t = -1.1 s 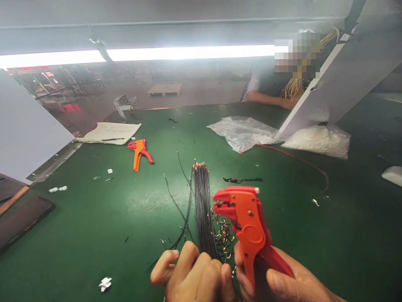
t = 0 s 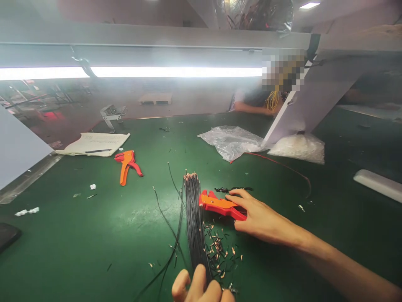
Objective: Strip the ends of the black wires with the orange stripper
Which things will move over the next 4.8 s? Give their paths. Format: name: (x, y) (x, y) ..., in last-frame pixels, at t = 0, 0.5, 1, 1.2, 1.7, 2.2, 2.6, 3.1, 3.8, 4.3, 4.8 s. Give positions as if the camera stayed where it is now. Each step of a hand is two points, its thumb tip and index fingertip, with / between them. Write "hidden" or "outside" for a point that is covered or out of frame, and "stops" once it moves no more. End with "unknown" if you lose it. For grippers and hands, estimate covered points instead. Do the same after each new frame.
orange and red wire stripper: (222, 206) (225, 230) (259, 202) (266, 200) (271, 199) (271, 205) (271, 213) (264, 223) (255, 250) (251, 250) (254, 248)
short black wire scrap: hidden (241, 237) (241, 237) (241, 237) (246, 235) (252, 233) (257, 231) (242, 251) hidden hidden hidden
right hand: (240, 223)/(222, 202) (254, 250)/(233, 235) (261, 219)/(248, 208) (266, 213)/(254, 205) (271, 211)/(259, 205) (278, 226)/(260, 224) (283, 242)/(258, 236) (283, 268)/(251, 247) outside/(243, 284) outside/(258, 300) outside/(258, 298)

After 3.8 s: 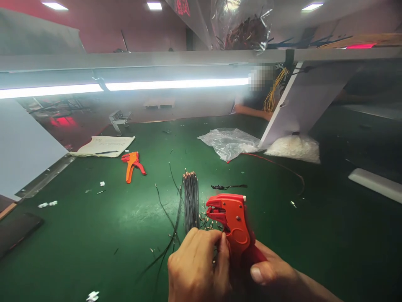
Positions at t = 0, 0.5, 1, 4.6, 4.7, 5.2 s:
orange and red wire stripper: (237, 231) (235, 232) (238, 231) (245, 215) (247, 214) (243, 215)
left hand: (218, 237)/(226, 245) (219, 246)/(228, 252) (217, 240)/(222, 251) (175, 249)/(182, 237) (171, 243)/(175, 232) (169, 240)/(170, 243)
right hand: (257, 280)/(226, 257) (263, 287)/(237, 269) (267, 292)/(238, 269) (254, 241)/(232, 236) (258, 239)/(233, 231) (263, 247)/(230, 224)

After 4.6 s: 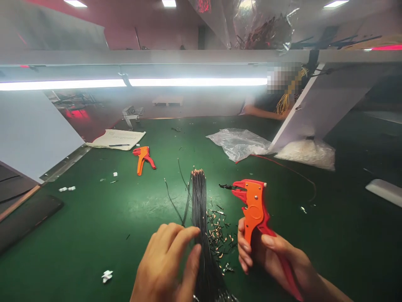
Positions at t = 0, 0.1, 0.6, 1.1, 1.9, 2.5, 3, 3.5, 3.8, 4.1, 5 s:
orange and red wire stripper: (256, 213) (258, 212) (254, 213) (252, 211) (251, 210) (250, 212) (249, 213) (248, 214) (245, 214) (250, 213) (253, 231)
thin black wire: (185, 215) (185, 215) (185, 215) (185, 215) (185, 215) (185, 215) (185, 215) (177, 229) (179, 218) (185, 211) (177, 201)
left hand: (187, 238)/(193, 228) (182, 233)/(186, 224) (178, 231)/(178, 235) (194, 216)/(192, 220) (199, 208)/(194, 203) (174, 237)/(173, 240) (174, 235)/(171, 240) (183, 231)/(178, 233) (195, 211)/(188, 216) (205, 208)/(199, 212) (184, 198)/(178, 202)
right hand: (264, 238)/(242, 232) (269, 237)/(242, 227) (273, 246)/(240, 221) (270, 244)/(240, 221) (270, 245)/(240, 222) (268, 246)/(239, 224) (267, 248)/(239, 225) (264, 247)/(237, 225) (265, 241)/(238, 228) (271, 252)/(237, 224) (273, 278)/(233, 245)

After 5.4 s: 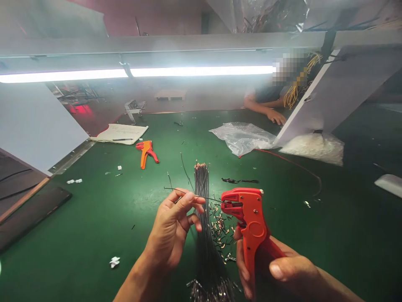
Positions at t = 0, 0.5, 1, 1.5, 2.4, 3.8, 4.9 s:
orange and red wire stripper: (253, 226) (254, 228) (252, 230) (248, 234) (248, 236) (255, 239) (252, 237)
thin black wire: (196, 195) (196, 196) (200, 199) (192, 206) (188, 203) (188, 204) (174, 209)
left hand: (198, 193)/(191, 200) (196, 194)/(190, 200) (200, 195)/(194, 203) (196, 198)/(194, 210) (205, 203)/(203, 220) (210, 204)/(206, 225) (207, 199)/(213, 216)
right hand: (274, 273)/(235, 241) (276, 278)/(236, 243) (272, 274)/(236, 246) (270, 280)/(239, 267) (272, 286)/(242, 277) (279, 288)/(253, 272) (276, 283)/(249, 277)

